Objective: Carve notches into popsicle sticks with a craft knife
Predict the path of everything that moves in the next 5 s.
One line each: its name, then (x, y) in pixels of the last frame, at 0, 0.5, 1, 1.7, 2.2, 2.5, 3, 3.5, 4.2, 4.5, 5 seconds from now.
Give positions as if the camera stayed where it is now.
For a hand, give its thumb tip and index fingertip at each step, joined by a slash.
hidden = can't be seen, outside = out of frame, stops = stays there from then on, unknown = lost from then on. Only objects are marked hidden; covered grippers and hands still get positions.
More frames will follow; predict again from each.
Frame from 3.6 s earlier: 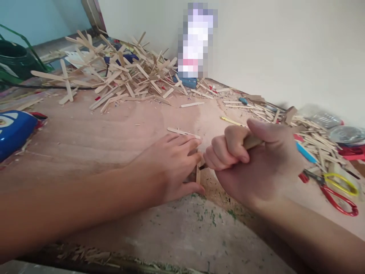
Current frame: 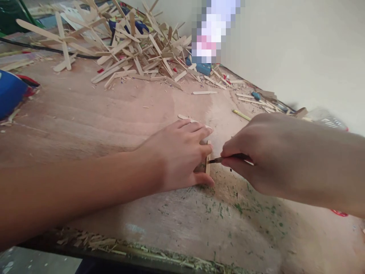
wooden-handled craft knife: (238, 158) (232, 156) (243, 154) (248, 157) (249, 160) (248, 163) (245, 164) (250, 161) (247, 163) (246, 157) (245, 157)
right hand: (229, 161)/(238, 170) (232, 156)/(239, 168) (217, 145)/(219, 154) (232, 164)/(226, 167) (233, 161)/(230, 170) (230, 160)/(242, 175) (233, 167)/(223, 162) (234, 162)/(231, 171) (233, 163)/(230, 172) (229, 157)/(243, 173) (227, 156)/(241, 170)

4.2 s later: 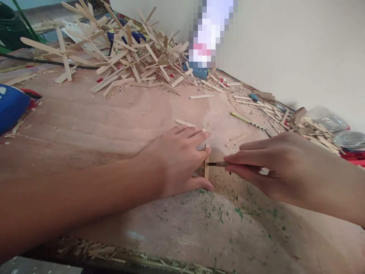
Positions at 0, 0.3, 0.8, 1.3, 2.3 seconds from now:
wooden-handled craft knife: (244, 166) (242, 161) (242, 160) (254, 163) (273, 137)
left hand: (212, 188)/(205, 152) (210, 187)/(206, 153) (211, 187)/(205, 154) (211, 186)/(206, 151) (200, 150)/(195, 162)
right hand: (229, 166)/(227, 176) (225, 160)/(240, 176) (224, 159)/(239, 173) (240, 161)/(238, 175) (264, 116)/(266, 147)

